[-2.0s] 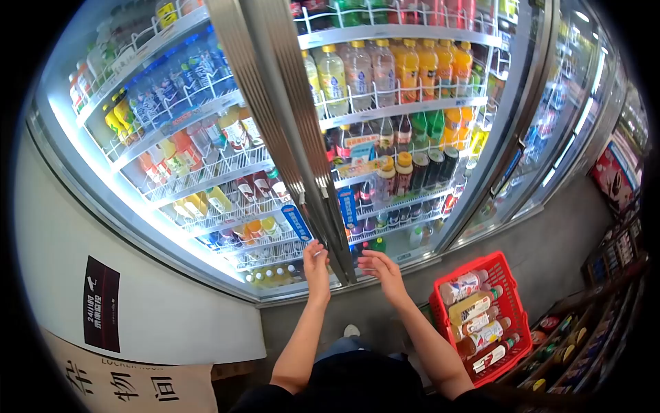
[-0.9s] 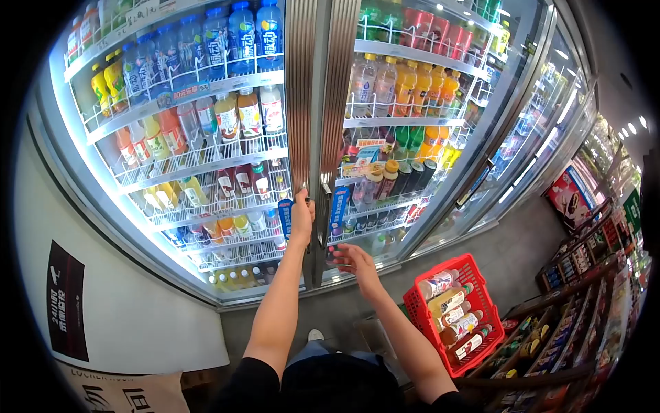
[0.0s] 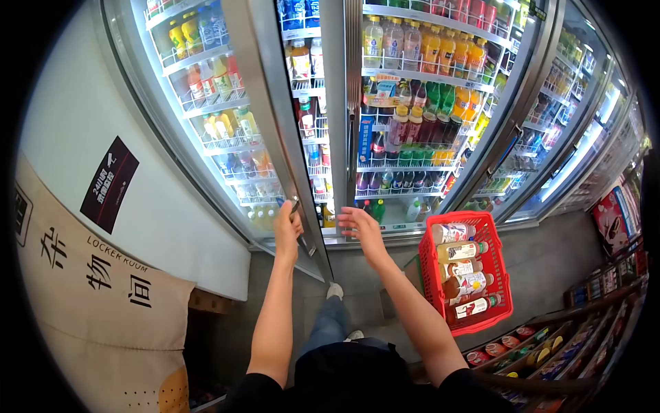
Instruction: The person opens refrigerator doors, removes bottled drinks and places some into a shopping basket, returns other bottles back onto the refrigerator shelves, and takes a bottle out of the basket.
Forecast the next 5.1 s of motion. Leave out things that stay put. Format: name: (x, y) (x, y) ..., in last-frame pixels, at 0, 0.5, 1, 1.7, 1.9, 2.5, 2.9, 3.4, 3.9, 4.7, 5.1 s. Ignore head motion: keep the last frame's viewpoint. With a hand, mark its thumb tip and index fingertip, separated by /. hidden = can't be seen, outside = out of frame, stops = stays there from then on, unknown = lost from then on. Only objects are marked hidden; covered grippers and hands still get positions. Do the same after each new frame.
glass refrigerator door: (227, 134) (178, 166) (164, 165) (135, 193) (133, 184) (154, 176) (180, 183) (198, 184) (201, 182) (203, 171) (194, 164)
dark tea bottle with orange camel label: (306, 117) (306, 117) (306, 117) (306, 117) (306, 117) (306, 117) (306, 117) (306, 117) (303, 118) (291, 128) (284, 146)
left hand: (286, 202)/(290, 228) (313, 222)/(309, 220) (291, 201)/(299, 203) (245, 206)/(253, 206) (249, 182)/(256, 185) (258, 161)/(266, 164) (263, 143)/(269, 145) (288, 115)/(293, 118) (294, 114)/(298, 119) (288, 133)/(285, 129) (277, 146)/(280, 144)
right hand: (357, 210)/(344, 209) (343, 228)/(331, 225) (343, 211)/(333, 207) (331, 198)/(326, 190) (320, 183)/(316, 178) (298, 147)/(297, 146) (302, 133)/(305, 130) (316, 120)/(319, 112) (311, 118)/(310, 113) (305, 130)/(300, 123) (291, 145)/(296, 135)

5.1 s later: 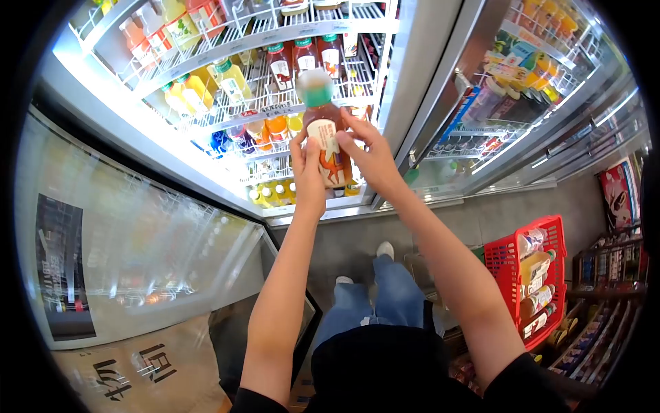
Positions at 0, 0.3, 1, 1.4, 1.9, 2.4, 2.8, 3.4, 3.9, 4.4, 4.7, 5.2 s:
glass refrigerator door: (144, 253) (129, 282) (354, 82) stops
dark tea bottle with orange camel label: (326, 138) (351, 161) (501, 267) (522, 307) (545, 296) (554, 262) (551, 247) stops
left hand: (309, 140)/(310, 131) (332, 168)/(333, 151) (491, 291)/(493, 249) (519, 326)/(524, 295) (548, 304)/(549, 287) (559, 260)/(557, 250) (555, 246)/(555, 234) (558, 248)/(556, 237) (557, 263)/(553, 252) (537, 308)/(536, 296) (549, 307)/(548, 297) (560, 250)/(559, 241)
right hand: (340, 137)/(345, 111) (366, 171)/(373, 135) (514, 290)/(530, 255) (527, 326)/(542, 302) (551, 310)/(557, 298) (565, 272)/(567, 268) (559, 257)/(558, 254) (558, 272)/(558, 267) (567, 297)/(567, 288) (554, 331)/(557, 318) (553, 343)/(557, 327) (568, 295)/(566, 285)

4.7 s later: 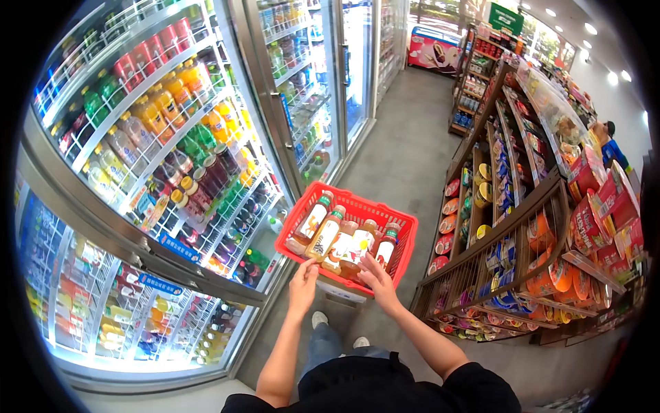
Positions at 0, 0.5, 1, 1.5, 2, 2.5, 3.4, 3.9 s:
glass refrigerator door: (124, 305) (124, 305) (124, 305) (124, 305) (124, 305) (124, 305) (73, 292) (89, 312)
dark tea bottle with orange camel label: (311, 221) (311, 221) (313, 215) (308, 213) (301, 230) (243, 276) (176, 276) (180, 291)
left hand: (315, 268)/(315, 261) (297, 223)/(296, 217) (315, 214)/(306, 202) (305, 213)/(304, 204) (294, 232)/(288, 216) (239, 282)/(229, 270) (146, 261)/(154, 266) (139, 270)/(156, 276)
right hand: (366, 273)/(367, 255) (341, 232)/(342, 223) (322, 213)/(325, 209) (311, 217)/(318, 210) (300, 235)/(301, 228) (247, 283)/(244, 274) (176, 284)/(178, 278) (183, 298)/(183, 292)

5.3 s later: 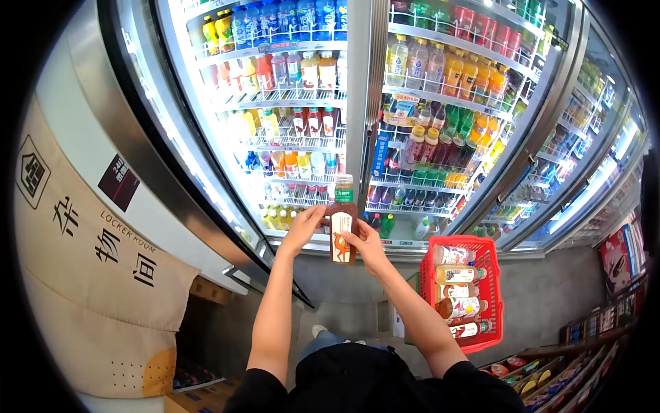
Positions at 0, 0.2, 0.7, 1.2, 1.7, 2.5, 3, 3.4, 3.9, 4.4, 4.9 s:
glass refrigerator door: (170, 155) (166, 152) (151, 175) (149, 155) (172, 192) stops
dark tea bottle with orange camel label: (343, 224) (327, 214) (282, 232) (297, 183) (306, 176) (321, 119) (328, 124) stops
left hand: (322, 210)/(325, 207) (317, 209)/(319, 209) (276, 240)/(276, 223) (285, 186)/(290, 178) (296, 178)/(297, 165) (312, 126)/(309, 112) (320, 126)/(318, 117) (315, 131)/(315, 124) (311, 155)/(314, 150) (355, 169)/(361, 164) (438, 226)/(444, 225)
right hand: (344, 233)/(345, 221) (327, 220)/(329, 211) (287, 239)/(286, 220) (292, 188)/(302, 177) (301, 179)/(310, 170) (320, 127)/(324, 113) (328, 129)/(334, 119) (330, 137)/(339, 127) (322, 157)/(331, 145) (384, 185)/(386, 180) (460, 252)/(461, 246)

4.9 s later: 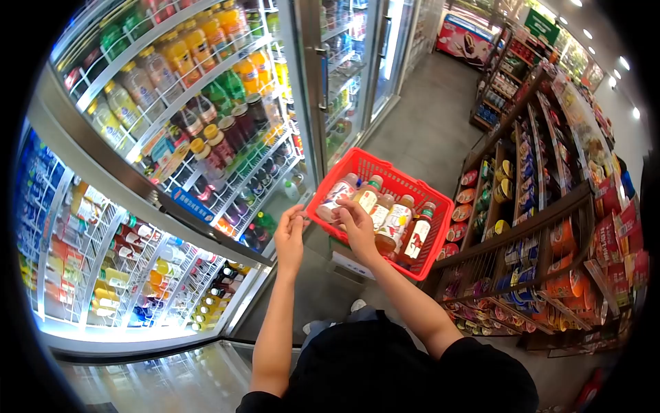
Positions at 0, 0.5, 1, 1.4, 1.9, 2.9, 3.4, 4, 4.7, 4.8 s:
glass refrigerator door: (160, 382) (160, 382) (160, 382) (160, 382) (160, 382) (160, 382) (51, 276) (64, 295) (81, 330) (86, 338)
red tea bottle with horse label: (417, 236) (417, 236) (421, 233) (417, 237) (426, 225) (240, 246) (188, 230) (192, 241) (220, 273) (224, 285)
left hand: (299, 216)/(302, 207) (392, 224)/(393, 216) (420, 231)/(416, 218) (418, 242)/(415, 227) (425, 226)/(423, 217) (233, 254)/(228, 244) (147, 218)/(162, 227) (152, 217)/(164, 224) (180, 303)/(200, 314) (190, 330)/(209, 335)
right hand: (343, 210)/(338, 203) (431, 212)/(429, 205) (432, 209)/(430, 206) (425, 210)/(423, 216) (437, 191)/(432, 192) (240, 247)/(239, 238) (188, 229)/(189, 223) (194, 238)/(192, 230) (220, 277)/(214, 262) (225, 289)/(218, 275)

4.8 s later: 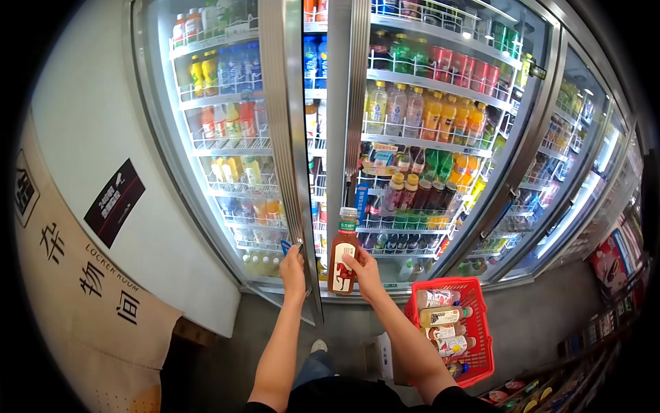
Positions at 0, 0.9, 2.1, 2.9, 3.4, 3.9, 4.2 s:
glass refrigerator door: (232, 160) (159, 179) (124, 251) (134, 215) stops
red tea bottle with horse label: (343, 255) (311, 263) (222, 274) (276, 216) (271, 207) (272, 176) (271, 166)
left hand: (293, 246)/(298, 262) (304, 263)/(305, 252) (217, 276)/(216, 266) (275, 221)/(269, 209) (270, 216)/(265, 206) (270, 185)/(266, 170) (272, 175)/(269, 166)
right hand: (346, 256)/(347, 248) (311, 264)/(313, 252) (225, 280)/(226, 265) (278, 220)/(282, 205) (272, 213)/(275, 198) (275, 182)/(275, 166) (275, 174)/(277, 159)

